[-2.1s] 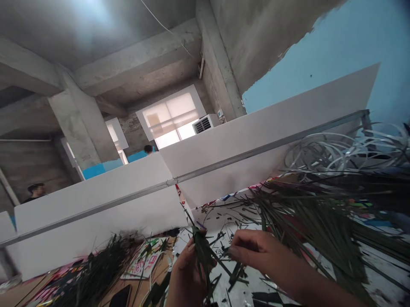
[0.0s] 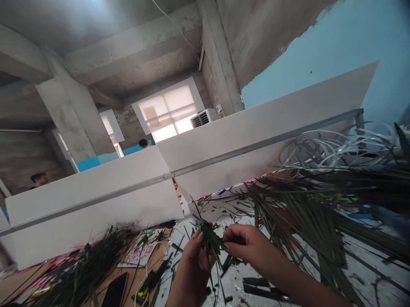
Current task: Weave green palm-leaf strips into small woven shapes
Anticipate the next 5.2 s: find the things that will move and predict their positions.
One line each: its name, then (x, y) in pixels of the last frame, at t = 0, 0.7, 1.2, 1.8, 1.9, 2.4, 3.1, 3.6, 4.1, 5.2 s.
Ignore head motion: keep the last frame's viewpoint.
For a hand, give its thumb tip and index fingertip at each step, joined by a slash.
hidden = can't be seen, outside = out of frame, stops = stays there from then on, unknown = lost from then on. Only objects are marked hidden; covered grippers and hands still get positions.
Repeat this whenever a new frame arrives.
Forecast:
woven palm-leaf figure: (210, 236) (210, 238) (209, 237) (209, 236) (207, 234) (217, 240) (211, 243) (216, 240) (218, 237) (217, 235)
right hand: (221, 246)/(227, 250) (219, 252)/(229, 255) (222, 253)/(228, 255) (225, 239)/(221, 235) (228, 231)/(224, 228) (225, 253)/(218, 238) (219, 248)/(223, 254) (224, 241)/(231, 244) (227, 247)/(233, 254) (227, 242)/(231, 253)

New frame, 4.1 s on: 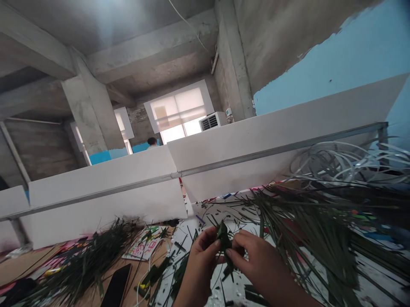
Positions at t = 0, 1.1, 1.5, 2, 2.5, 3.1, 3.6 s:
woven palm-leaf figure: (224, 239) (222, 237) (224, 235) (218, 235) (219, 234) (176, 223) (175, 221)
left hand: (223, 240)/(219, 231) (225, 242)/(217, 236) (228, 243)/(218, 239) (217, 235)/(210, 230) (221, 238)/(213, 234) (175, 224)/(172, 220) (170, 225)/(170, 225)
right hand: (231, 249)/(237, 256) (232, 245)/(236, 256) (234, 244)/(236, 255) (233, 235)/(240, 251) (232, 247)/(238, 258) (230, 243)/(237, 253) (229, 249)/(235, 260)

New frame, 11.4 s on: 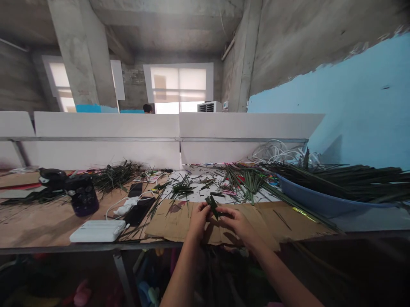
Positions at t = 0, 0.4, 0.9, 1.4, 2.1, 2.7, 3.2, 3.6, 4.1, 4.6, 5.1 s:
short folded palm-leaf piece: (213, 206) (216, 209) (249, 203) (214, 169) (214, 169) (214, 169) hidden hidden hidden hidden hidden
short folded palm-leaf piece: (216, 194) (216, 194) (216, 194) (216, 194) (215, 191) (214, 189) (219, 169) hidden hidden hidden hidden
left hand: (212, 203)/(211, 206) (216, 206)/(213, 208) (213, 198)/(210, 199) (209, 186)/(206, 188) (212, 185)/(212, 184) (212, 184)/(211, 187) (210, 184)/(209, 186) (206, 182)/(205, 186) (210, 186)/(211, 190) (208, 189)/(211, 188) (178, 186)/(180, 187)
right hand: (219, 218)/(216, 210) (220, 215)/(217, 209) (257, 205)/(252, 204) (219, 177)/(220, 177) (215, 186)/(216, 191) (216, 184)/(218, 189) (220, 170)/(218, 174) (222, 193)/(219, 193) (226, 185)/(224, 184) (228, 186)/(226, 186) (223, 191)/(221, 192)

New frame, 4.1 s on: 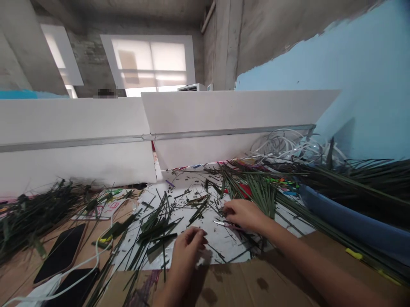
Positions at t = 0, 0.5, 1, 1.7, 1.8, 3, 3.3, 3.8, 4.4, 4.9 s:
wide palm-leaf piece: hidden (154, 235) (154, 232) (208, 235) (208, 234) (162, 230) (164, 237) hidden hidden hidden
left hand: (206, 231)/(208, 238) (203, 237)/(206, 229) (146, 233)/(151, 233) (206, 234)/(205, 239) (205, 234)/(204, 240) (158, 237)/(161, 223) (152, 237)/(160, 231) (137, 233)/(141, 216) (121, 226)/(124, 218) (147, 237)/(140, 248)
right hand: (230, 214)/(226, 212) (232, 211)/(229, 212) (226, 226)/(222, 226) (212, 227)/(212, 228) (212, 226)/(213, 228) (212, 225)/(209, 223) (213, 228)/(209, 226) (213, 232)/(209, 231) stops

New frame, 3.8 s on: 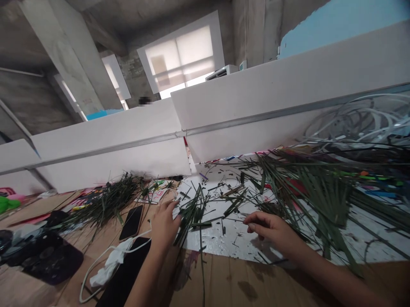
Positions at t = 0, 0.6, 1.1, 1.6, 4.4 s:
left hand: (177, 216)/(179, 203) (164, 209)/(167, 203) (185, 221)/(180, 229) (195, 227)/(194, 233) (245, 241)/(244, 241)

